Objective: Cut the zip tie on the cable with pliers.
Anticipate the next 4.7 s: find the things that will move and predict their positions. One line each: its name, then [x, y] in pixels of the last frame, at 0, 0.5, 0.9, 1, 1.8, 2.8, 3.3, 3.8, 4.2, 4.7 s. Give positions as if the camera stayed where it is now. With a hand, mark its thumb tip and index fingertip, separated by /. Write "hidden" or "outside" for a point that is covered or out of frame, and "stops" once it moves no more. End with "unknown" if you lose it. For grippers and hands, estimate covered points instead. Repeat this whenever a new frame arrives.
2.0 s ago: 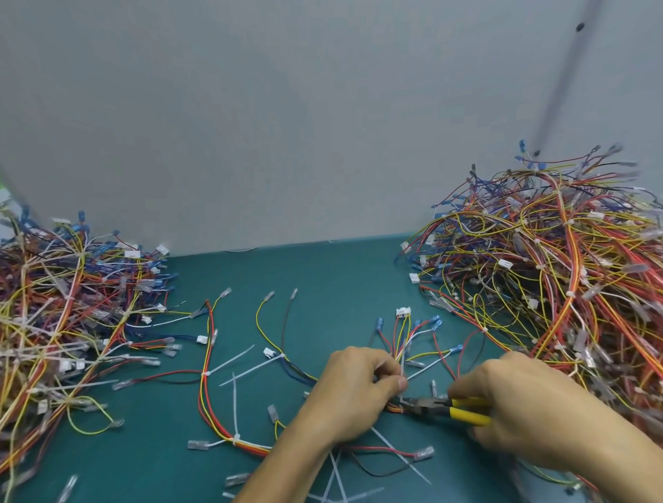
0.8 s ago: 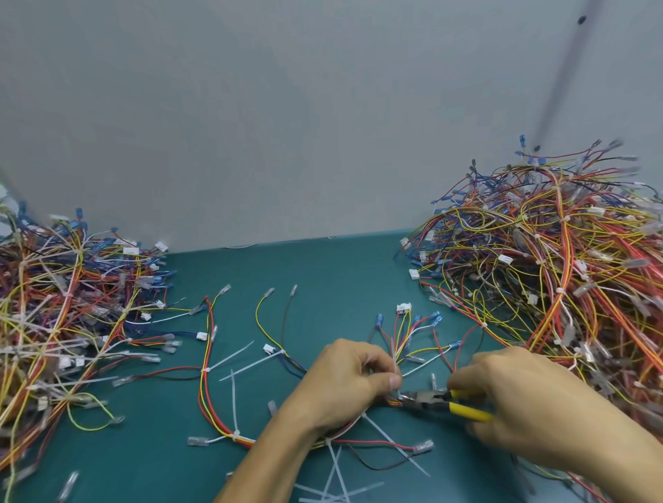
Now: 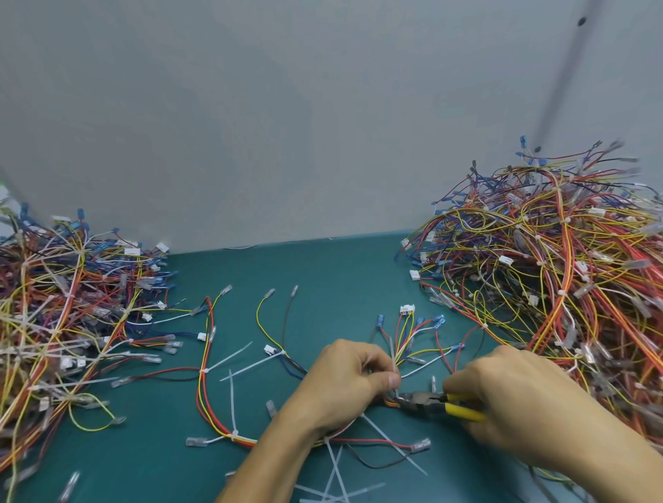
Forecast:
yellow-handled cutting pliers: [443, 404] [427, 385] [410, 405] [409, 404] [408, 405] [404, 415] [404, 414] [402, 414] [402, 413] [404, 402]
white zip tie tails: [394, 379] [349, 311] [349, 338] [348, 391] [353, 403] [344, 383] [344, 383] [345, 385] [350, 378] [310, 334]
left hand: [395, 377]/[398, 382] [359, 333]/[359, 338] [345, 378]/[346, 368] [362, 411]/[362, 402] [363, 386]/[357, 393] [353, 388]/[352, 397] [352, 387]/[351, 399] [353, 387]/[352, 400] [355, 379]/[350, 394] [312, 352]/[309, 360]
right hand: [456, 405]/[464, 395] [430, 387]/[445, 381] [425, 402]/[420, 389] [424, 402]/[421, 391] [418, 401]/[416, 393] [416, 418]/[410, 403] [418, 415]/[415, 407] [411, 414]/[414, 406] [413, 415]/[416, 407] [413, 407]/[415, 395]

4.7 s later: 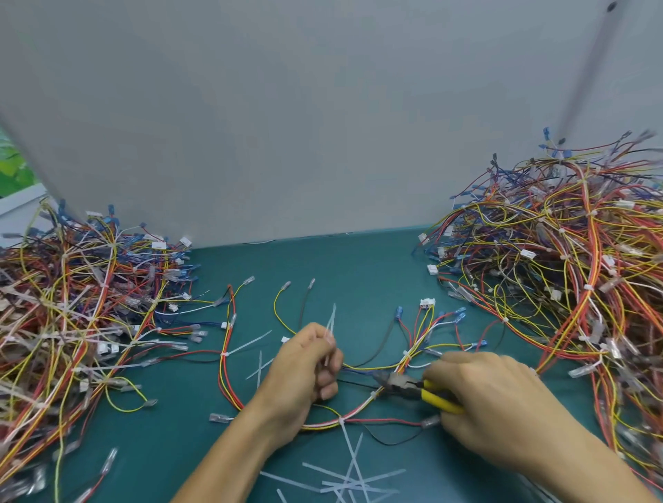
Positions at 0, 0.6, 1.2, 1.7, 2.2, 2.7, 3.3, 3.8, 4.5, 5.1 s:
yellow-handled cutting pliers: [424, 392] [415, 391] [401, 412] [392, 415] [390, 411] [391, 412] [390, 387] [389, 394] [396, 406] [377, 421]
multicolored wire harness: [340, 420] [340, 420] [340, 420] [334, 415] [333, 416] [334, 417] [311, 421] [333, 413] [362, 430] [350, 429]
white zip tie tails: [330, 325] [313, 317] [340, 407] [320, 379] [319, 379] [320, 379] [266, 335] [237, 354] [318, 391] [315, 381]
left hand: [332, 342]/[330, 349] [316, 327]/[321, 338] [360, 434]/[347, 416] [333, 394]/[324, 408] [334, 392]/[325, 408] [335, 393]/[327, 410] [288, 358]/[287, 376] [256, 370]/[270, 361] [333, 394]/[337, 383] [327, 387]/[326, 395]
right hand: [432, 397]/[434, 385] [426, 403]/[430, 386] [431, 448]/[424, 423] [408, 432]/[406, 411] [428, 434]/[419, 416] [433, 437]/[419, 423] [400, 403]/[391, 386] [394, 409]/[375, 379] [407, 415]/[401, 392] [389, 425]/[394, 417]

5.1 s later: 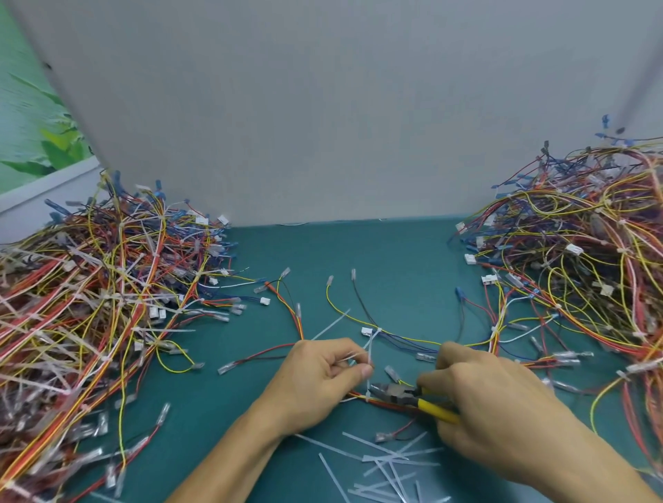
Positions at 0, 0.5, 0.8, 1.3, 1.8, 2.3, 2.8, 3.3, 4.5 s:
yellow-handled cutting pliers: [418, 399] [413, 403] [413, 403] [414, 404] [437, 418] [436, 418] [378, 373] [348, 374] [342, 381]
multicolored wire harness: [388, 406] [385, 406] [386, 406] [386, 407] [400, 428] [399, 429] [389, 423] [370, 418] [375, 421]
white zip tie tails: [355, 357] [355, 357] [356, 356] [355, 350] [307, 305] [316, 334] [297, 323] stops
left hand: [367, 364]/[366, 371] [366, 365]/[363, 374] [368, 363]/[362, 374] [365, 359]/[357, 369] [301, 311]/[309, 312] [327, 344]/[321, 354] [318, 331]/[303, 353] [316, 329]/[297, 351] [316, 331]/[293, 351]
right hand: [430, 404]/[436, 396] [429, 399]/[427, 395] [431, 402]/[429, 401] [434, 405]/[429, 394] [463, 408]/[447, 398] [455, 416]/[450, 407] [382, 379]/[384, 366] [357, 381]/[365, 376] [353, 374]/[356, 372]

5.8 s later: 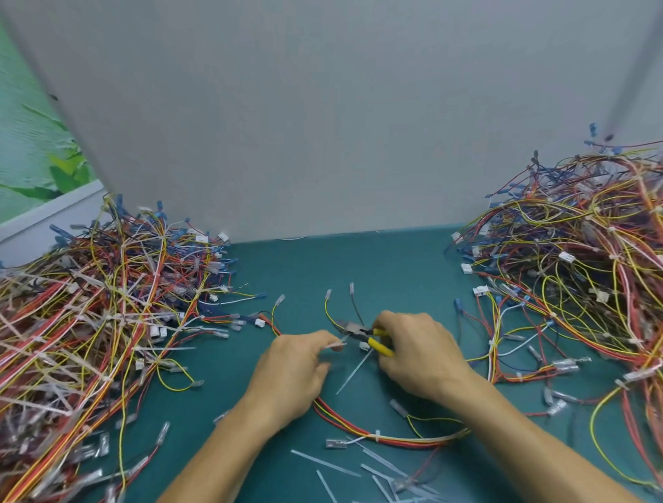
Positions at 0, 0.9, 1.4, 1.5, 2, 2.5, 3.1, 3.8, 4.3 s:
yellow-handled cutting pliers: [372, 338] [426, 322] [415, 359] [414, 358] [404, 360] [400, 361] [413, 339] [509, 317] [478, 329]
white zip tie tails: [334, 344] [345, 339] [344, 329] [344, 327] [344, 328] [345, 328] [334, 315] [396, 449] [396, 492]
left hand: [329, 359]/[343, 343] [361, 343]/[361, 355] [357, 335]/[355, 353] [357, 334]/[355, 352] [358, 335]/[352, 353] [357, 336]/[349, 353] [349, 324]/[346, 342] [385, 442]/[386, 438] [405, 492]/[399, 454]
right hand: [380, 342]/[374, 327] [435, 334]/[434, 329] [423, 357]/[413, 341] [418, 355]/[413, 338] [419, 354]/[408, 346] [446, 397]/[433, 379] [418, 344]/[420, 336] [490, 332]/[506, 337] [472, 335]/[494, 331]

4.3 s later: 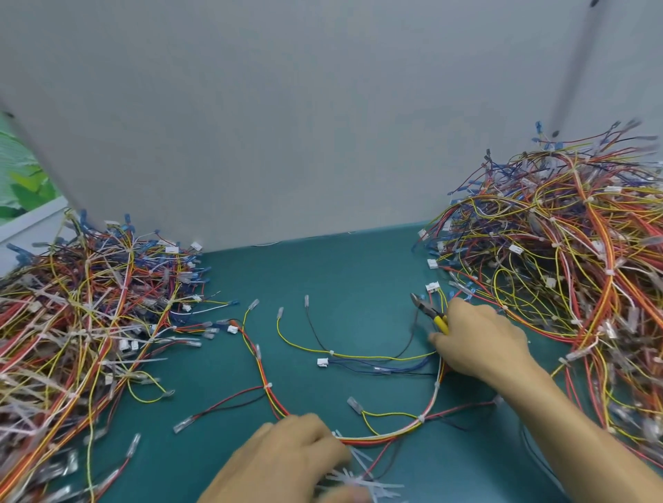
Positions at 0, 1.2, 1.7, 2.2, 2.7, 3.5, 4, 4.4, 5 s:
yellow-handled cutting pliers: [439, 320] [439, 298] [435, 273] [465, 242] [456, 247] [427, 234] [451, 240] [424, 234] [399, 234]
multicolored wire harness: [368, 440] [334, 400] [326, 350] [335, 284] [336, 295] [334, 306] [337, 306] [338, 308] [318, 295]
left hand: [358, 478]/[361, 445] [267, 347]/[248, 339] [256, 311]/[253, 298] [273, 256]/[267, 247] [273, 254]/[268, 250] [280, 265]/[281, 250] [274, 274]/[274, 275] [347, 265]/[342, 249] [336, 260]/[337, 252]
right hand: [434, 327]/[454, 321] [417, 307]/[443, 313] [406, 282]/[412, 281] [436, 222]/[450, 226] [427, 233]/[442, 231] [397, 235]/[401, 236] [421, 236]/[428, 239] [390, 233]/[396, 229] [368, 228]/[375, 236]

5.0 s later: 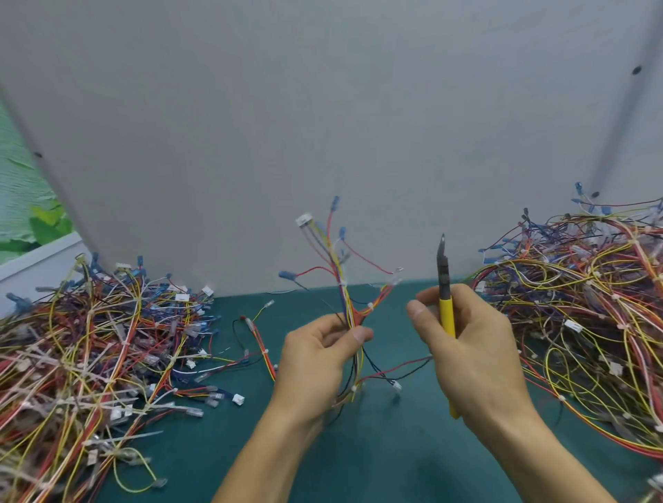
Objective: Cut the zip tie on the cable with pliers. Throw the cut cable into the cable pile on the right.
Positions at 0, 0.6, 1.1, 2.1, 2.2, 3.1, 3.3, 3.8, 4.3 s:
yellow-handled cutting pliers: [446, 311] [405, 344] [393, 352] outside outside [575, 231] [568, 186] [397, 414] [406, 415]
multicolored wire harness: [349, 379] [340, 371] [364, 352] [604, 238] outside [643, 292] [629, 322] hidden hidden
left hand: [368, 330]/[369, 322] [353, 325]/[360, 320] [365, 318]/[393, 324] [336, 387]/[336, 357] [336, 391]/[334, 361] [355, 415]/[347, 380] [352, 411]/[345, 378] [349, 414]/[343, 381] [169, 341]/[145, 325]
right hand: [409, 300]/[417, 311] [375, 335]/[382, 345] [367, 345]/[366, 322] [601, 59]/[595, 56] outside [549, 254]/[586, 242] [538, 207]/[574, 178] [376, 414]/[393, 409] [373, 411]/[393, 396]

